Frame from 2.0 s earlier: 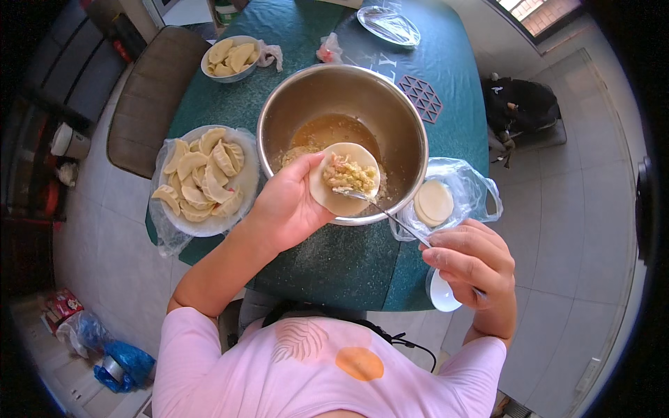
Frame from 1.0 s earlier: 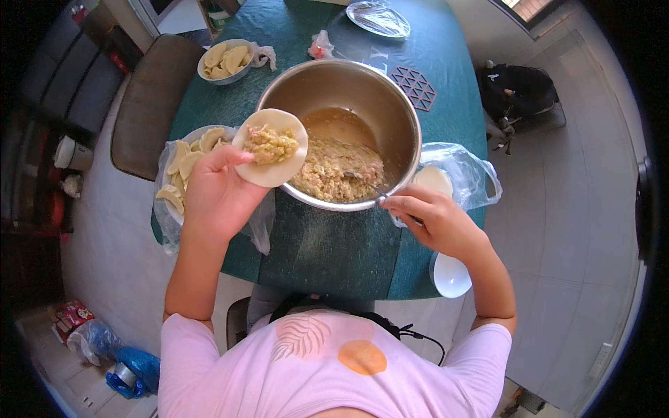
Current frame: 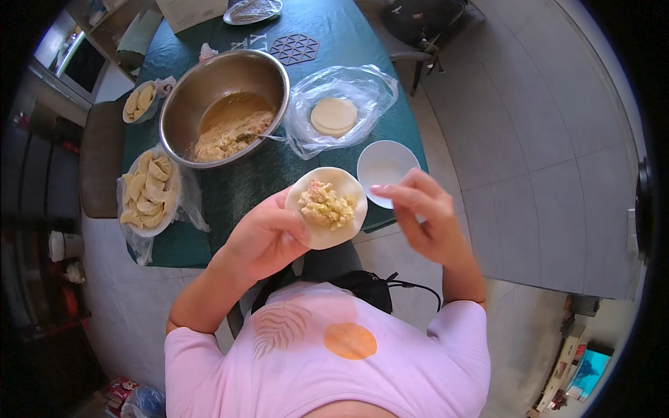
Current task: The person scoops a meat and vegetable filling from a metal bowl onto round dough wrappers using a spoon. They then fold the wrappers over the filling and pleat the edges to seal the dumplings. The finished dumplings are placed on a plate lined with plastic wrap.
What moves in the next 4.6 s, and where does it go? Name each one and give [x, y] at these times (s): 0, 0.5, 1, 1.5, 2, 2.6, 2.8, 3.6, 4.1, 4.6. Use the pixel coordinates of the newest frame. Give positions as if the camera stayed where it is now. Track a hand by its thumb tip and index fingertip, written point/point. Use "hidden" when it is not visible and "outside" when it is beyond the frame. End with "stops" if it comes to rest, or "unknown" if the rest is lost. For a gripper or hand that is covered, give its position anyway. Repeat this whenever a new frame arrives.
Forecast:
dumpling wrapper with filling: [326, 207] [334, 214] [332, 217] [345, 235] [355, 246] [336, 212] [330, 207] [321, 227] stops
left hand: [306, 235]/[336, 182] [314, 241]/[343, 194] [306, 244]/[342, 198] [313, 256]/[351, 222] [331, 265]/[368, 230] [304, 241]/[353, 193] [298, 230]/[343, 187] [310, 219]/[320, 200] [334, 221]/[326, 199] [333, 219]/[331, 206]
right hand: [399, 208]/[378, 191] [395, 200]/[379, 184] [398, 189]/[373, 173] [380, 211]/[348, 205] [379, 214]/[349, 217] [407, 181]/[393, 165] [397, 218]/[376, 213] [362, 225]/[359, 215] [352, 221]/[355, 212] [348, 225]/[351, 211]

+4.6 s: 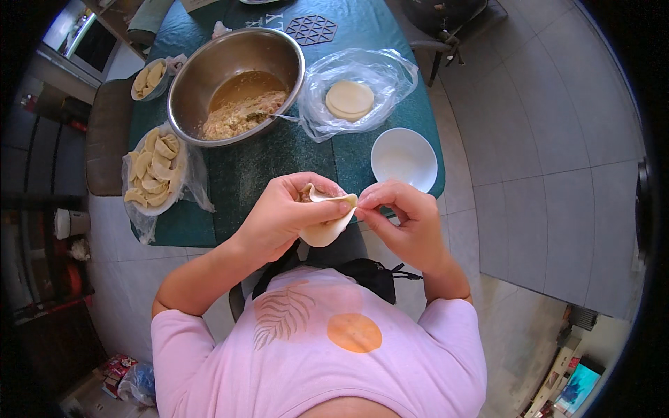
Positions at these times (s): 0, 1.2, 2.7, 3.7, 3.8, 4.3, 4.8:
dumpling wrapper with filling: [326, 214] [323, 222] [318, 218] [296, 207] [296, 209] stops
left hand: [343, 208]/[342, 194] [338, 223]/[339, 212] [341, 226]/[339, 220] [299, 194]/[313, 185] [297, 197]/[312, 184] [310, 205]/[312, 193] [315, 216]/[317, 201]
right hand: [359, 215]/[363, 201] [355, 222]/[355, 209] [358, 227]/[356, 219] [330, 205]/[327, 186] [328, 209]/[328, 191] [333, 212]/[330, 202] [336, 210]/[332, 196]

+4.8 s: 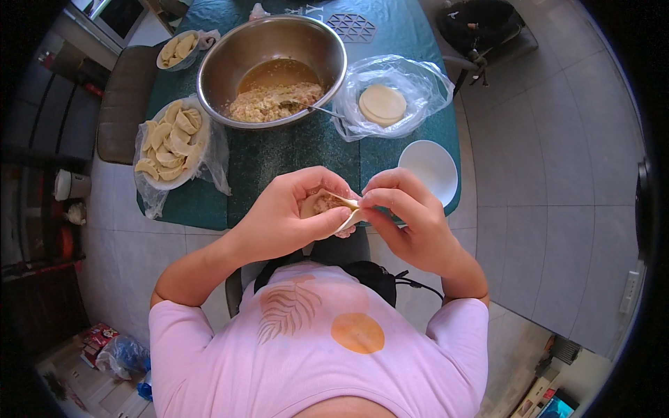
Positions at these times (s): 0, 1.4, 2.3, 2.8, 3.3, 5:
dumpling wrapper with filling: [331, 210] [339, 216] [344, 212] [347, 215] [358, 208] [339, 204]
left hand: [347, 215]/[350, 201] [345, 211]/[347, 200] [348, 213]/[351, 195] [345, 213]/[350, 203] [350, 235]/[360, 177] [337, 217]/[322, 184]
right hand: [368, 212]/[368, 198] [371, 217]/[370, 203] [373, 217]/[371, 204] [366, 223]/[366, 206] [373, 210]/[378, 195] [352, 203]/[354, 180]

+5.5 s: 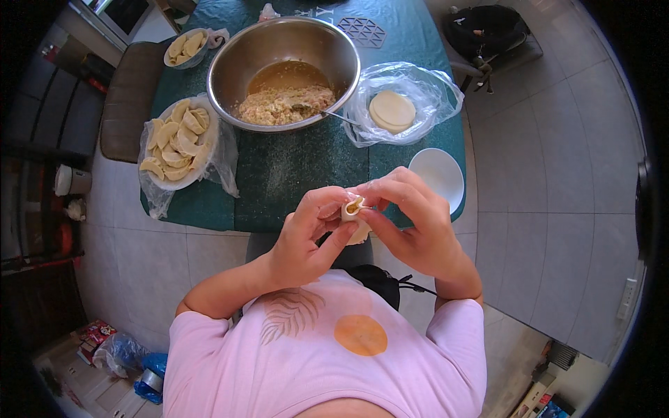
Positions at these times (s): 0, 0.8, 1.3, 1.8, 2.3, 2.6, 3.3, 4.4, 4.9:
dumpling wrapper with filling: [354, 216] [353, 223] [340, 226] [312, 193] [290, 177] [294, 195] [298, 208] [340, 226] [360, 241]
left hand: [348, 230]/[348, 198] [347, 229]/[347, 199] [341, 234]/[343, 204] [300, 190]/[299, 168] [276, 183]/[272, 166] [276, 209]/[266, 196] [279, 223]/[272, 204] [333, 226]/[354, 198] unknown
right hand: [364, 215]/[363, 197] [373, 229]/[371, 210] [368, 232]/[370, 214] [331, 230]/[339, 186] [300, 199]/[306, 175] [302, 219]/[300, 185] [307, 229]/[300, 193] [418, 213]/[408, 194] [378, 250]/[375, 233]

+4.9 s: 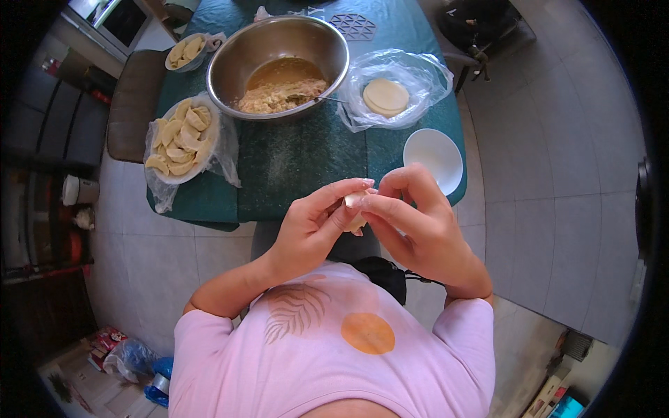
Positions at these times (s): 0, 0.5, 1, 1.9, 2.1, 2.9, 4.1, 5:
dumpling wrapper with filling: [354, 210] [358, 208] [350, 207] [339, 207] [337, 206] hidden [324, 198] [310, 188]
right hand: [374, 220]/[368, 200] [367, 218]/[370, 198] [364, 215]/[365, 197] [352, 219]/[348, 203] [348, 218]/[347, 202] [339, 215]/[327, 204] [338, 210]/[334, 192] [336, 206]/[328, 184]

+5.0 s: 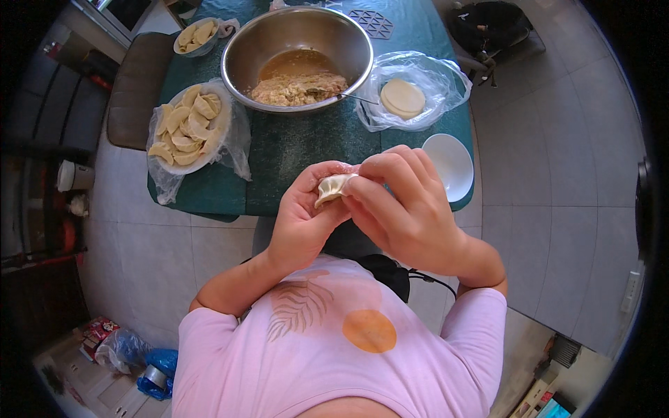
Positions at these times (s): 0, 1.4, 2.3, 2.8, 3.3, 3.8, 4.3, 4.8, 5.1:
dumpling wrapper with filling: [336, 189] [334, 187] [342, 189] [344, 188] [343, 183] [334, 188] [290, 193] [212, 88] [238, 110]
left hand: [346, 203]/[345, 167] [342, 201]/[340, 164] [340, 204]/[337, 167] [338, 202]/[336, 165] [346, 196]/[344, 159] [329, 204]/[323, 177] [267, 208]/[256, 179] [193, 205]/[190, 197] [192, 210]/[188, 203]
right hand: [362, 209]/[358, 188] [359, 206]/[360, 183] [371, 211]/[371, 188] [384, 211]/[388, 190] [383, 214]/[387, 175] [343, 209]/[343, 172] [282, 209]/[280, 178] [205, 106]/[214, 92] [234, 113]/[239, 109]

